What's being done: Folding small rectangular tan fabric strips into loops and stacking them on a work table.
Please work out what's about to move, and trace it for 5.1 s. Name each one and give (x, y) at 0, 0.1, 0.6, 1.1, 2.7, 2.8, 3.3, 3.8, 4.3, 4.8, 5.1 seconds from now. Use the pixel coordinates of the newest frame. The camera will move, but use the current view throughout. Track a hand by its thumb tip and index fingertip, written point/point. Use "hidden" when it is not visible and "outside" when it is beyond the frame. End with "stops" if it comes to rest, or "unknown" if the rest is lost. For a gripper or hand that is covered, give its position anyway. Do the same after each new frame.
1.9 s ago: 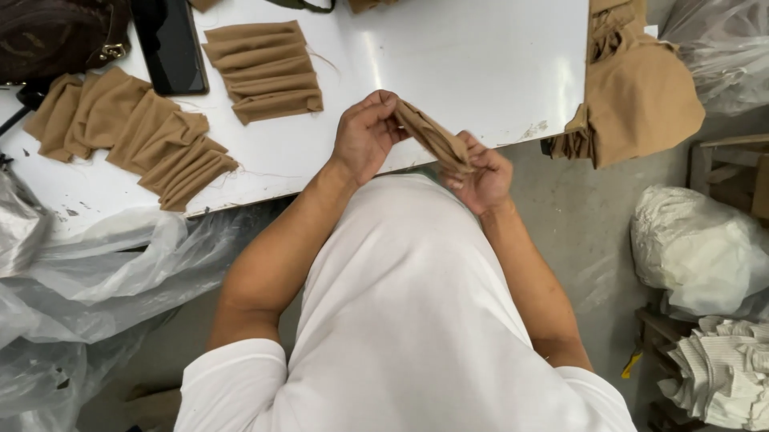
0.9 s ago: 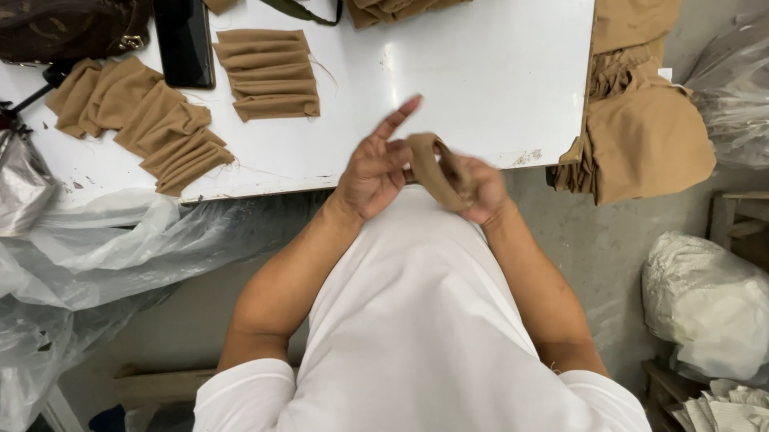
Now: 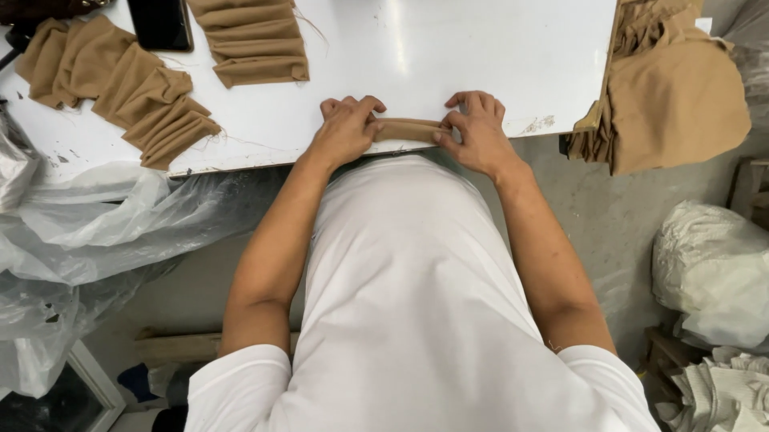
tan fabric loop strip: (408, 130) (408, 131) (407, 129) (272, 81) stops
tan fabric loop strip: hidden hidden hidden hidden outside outside (359, 73) (407, 106) (410, 102) (400, 107) (417, 117)
left hand: (381, 127)/(382, 113) (376, 128)/(376, 117) (377, 129)/(376, 115) (234, 87)/(224, 76) outside outside (334, 9)/(334, 41) (363, 96)/(360, 88) (383, 89)/(379, 86) (396, 116)/(388, 104) (408, 114)/(408, 103)
right hand: (436, 138)/(447, 134) (443, 136)/(450, 135) (438, 142)/(448, 132) (303, 79)/(309, 68) (423, 117)/(429, 115) (415, 110)/(423, 105) (368, 105)/(376, 91) (434, 131)/(446, 129) (434, 121)/(437, 116) (406, 136)/(414, 99) (412, 135)/(410, 104)

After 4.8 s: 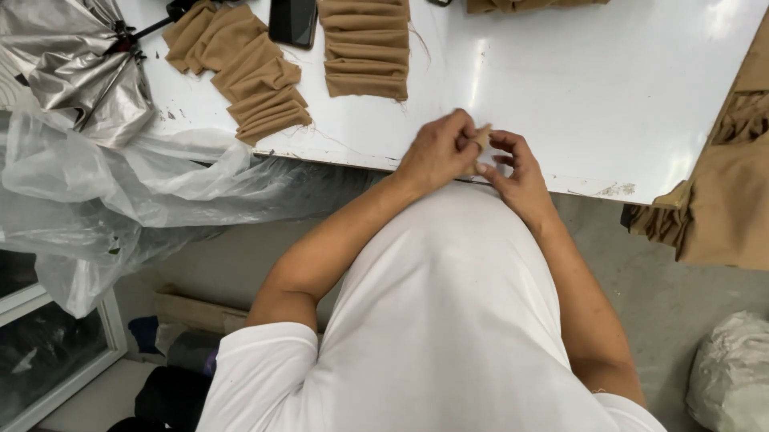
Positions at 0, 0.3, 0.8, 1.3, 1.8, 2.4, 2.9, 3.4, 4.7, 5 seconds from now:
tan fabric loop strip: (479, 142) (496, 155) (480, 157) (483, 159) (499, 150) (501, 138) (507, 150) (525, 168) (475, 155) (467, 160)
left hand: (474, 149)/(470, 136) (490, 150)/(493, 140) (457, 145)/(453, 137) (467, 164)/(468, 160) (509, 123)/(509, 128) (497, 108)/(500, 117) (506, 116)/(503, 131) (491, 138)/(502, 117) (445, 158)/(447, 129) (439, 149)/(433, 145)
right hand: (477, 170)/(494, 138) (484, 171)/(489, 141) (514, 164)/(520, 141) (495, 180)/(496, 173) (503, 174)/(512, 144) (500, 162)/(501, 152) (509, 164)/(515, 162) (573, 174)/(569, 164) (513, 169)/(530, 141) (504, 162)/(511, 162)

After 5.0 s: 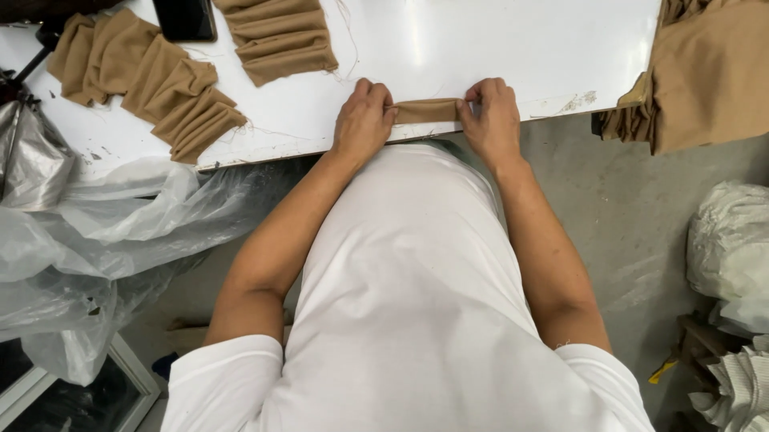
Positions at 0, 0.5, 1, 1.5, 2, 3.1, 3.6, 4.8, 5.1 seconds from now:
tan fabric loop strip: (294, 70) (294, 70) (294, 70) (294, 70) (294, 70) (291, 65) (318, 99) (351, 101) (353, 99)
tan fabric loop strip: (425, 112) (378, 123) (210, 145) (205, 138) (208, 135) (290, 68) (316, 96) (351, 96) (353, 92)
left hand: (393, 107)/(386, 106) (343, 130)/(341, 117) (180, 168)/(164, 157) (172, 158)/(166, 151) (187, 157)/(165, 151) (253, 76)/(237, 60) (277, 108)/(271, 92) (287, 134)/(291, 128) (314, 107)/(314, 95)
right hand: (464, 102)/(471, 100) (408, 126)/(412, 104) (238, 130)/(229, 109) (227, 117)/(235, 110) (233, 113)/(231, 106) (331, 51)/(328, 45) (352, 86)/(363, 92) (420, 127)/(405, 112) (390, 107)/(389, 102)

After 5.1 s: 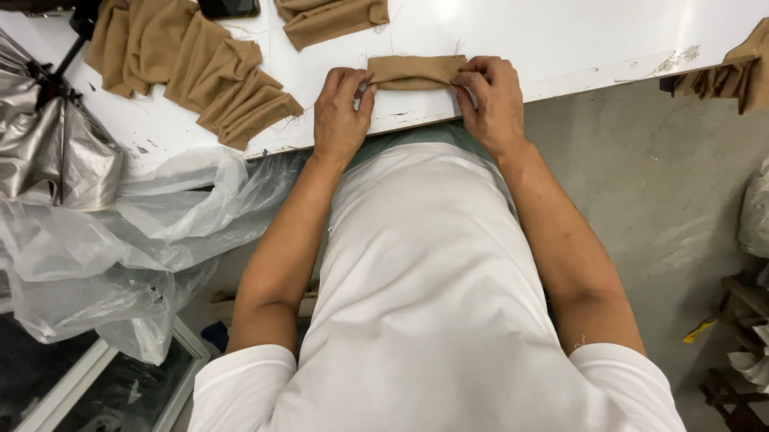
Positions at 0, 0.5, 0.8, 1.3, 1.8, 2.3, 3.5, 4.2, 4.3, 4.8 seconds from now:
tan fabric loop strip: (416, 76) (419, 76) (421, 76) (400, 82) (342, 53) (351, 59) stops
tan fabric loop strip: (416, 68) (420, 54) (426, 54) (396, 67) (338, 35) (345, 43) stops
tan fabric loop strip: hidden hidden hidden hidden outside outside (552, 140) (577, 141) (566, 157) (585, 103)
left hand: (370, 87)/(370, 73) (366, 75)/(372, 65) (336, 86)/(341, 70) (373, 94)/(381, 82) (284, 28)/(268, 15) outside (563, 124)/(583, 93) (564, 140)/(615, 66) (562, 137)/(611, 70) (543, 112)/(566, 47)
right hand: (456, 82)/(456, 77) (469, 53)/(466, 55) (508, 69)/(500, 52) (434, 85)/(423, 71) (384, 29)/outside (527, 63)/(524, 53) (581, 153)/(600, 73) (642, 99)/(605, 109) (592, 118)/(557, 131) (655, 89)/(639, 118)

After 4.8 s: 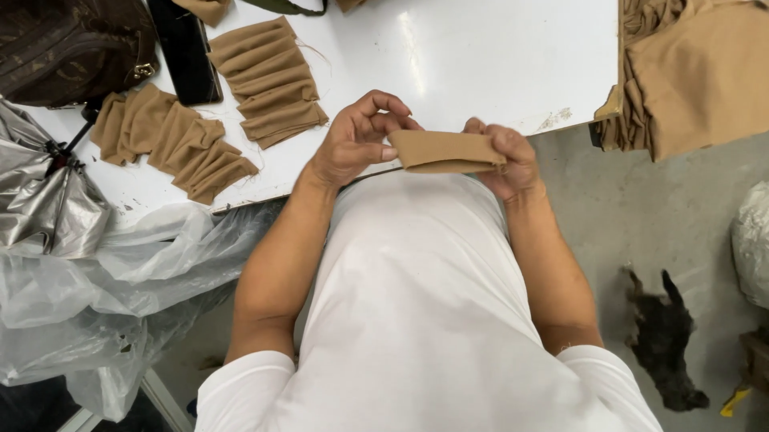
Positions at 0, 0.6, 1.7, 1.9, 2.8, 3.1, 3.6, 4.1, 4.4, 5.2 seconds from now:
tan fabric loop strip: (447, 151) (478, 135) (421, 142) (418, 141) (336, 185) (250, 190) (250, 184) (251, 189) (266, 185) (238, 177)
tan fabric loop strip: (225, 179) (225, 179) (225, 179) (225, 179) (225, 179) (225, 179) (225, 184) (224, 197) (228, 195) (200, 185)
left hand: (396, 156)/(405, 110) (437, 150)/(434, 146) (387, 148)/(384, 141) (394, 151)/(384, 128) (285, 198)/(276, 184) (208, 207)/(188, 198) (209, 204)/(204, 206) (204, 213)/(199, 214) (197, 210)/(189, 214) (186, 198)/(184, 205)
right hand: (496, 138)/(497, 162) (548, 100)/(536, 137) (452, 144)/(454, 126) (445, 146)/(451, 128) (352, 174)/(357, 162) (255, 183)/(254, 163) (249, 176)/(250, 169) (258, 188)/(254, 181) (263, 179)/(266, 169) (226, 165)/(216, 145)

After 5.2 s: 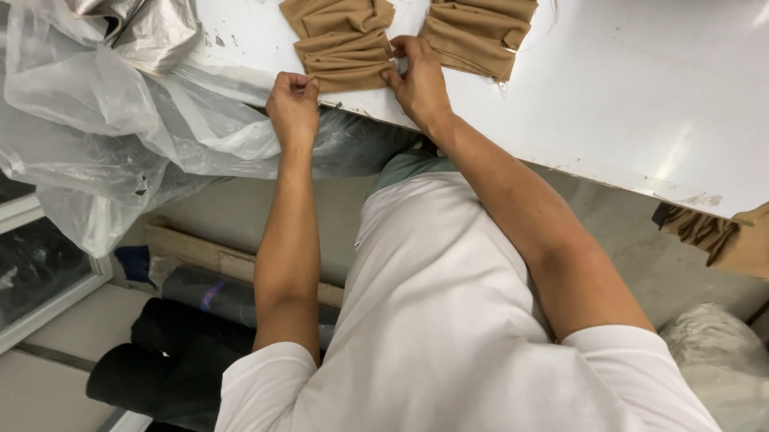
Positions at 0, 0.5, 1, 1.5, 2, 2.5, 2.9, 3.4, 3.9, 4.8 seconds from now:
tan fabric loop strip: (352, 78) (365, 92) (397, 117) (424, 140) (472, 114) (476, 111) (476, 111) (476, 111) (515, 138) (626, 262)
tan fabric loop strip: (352, 80) (360, 93) (383, 89) (383, 89) (397, 93) (407, 120) (481, 160) (521, 118) (586, 137) outside
left hand: (313, 79)/(307, 85) (321, 99)/(316, 99) (364, 130)/(358, 121) (383, 137)/(382, 128) (366, 92)/(354, 96) (360, 109)/(344, 98) (436, 146)/(433, 135) (440, 113)/(445, 95) (503, 126)/(508, 119) (750, 288)/(760, 292)
right hand: (385, 72)/(391, 45) (401, 86)/(406, 58) (429, 111)/(433, 99) (466, 140)/(463, 126) (464, 111)/(477, 97) (452, 131)/(460, 116) (507, 174)/(516, 164) (550, 128)/(561, 105) (580, 150)/(601, 157) (753, 374)/(751, 388)

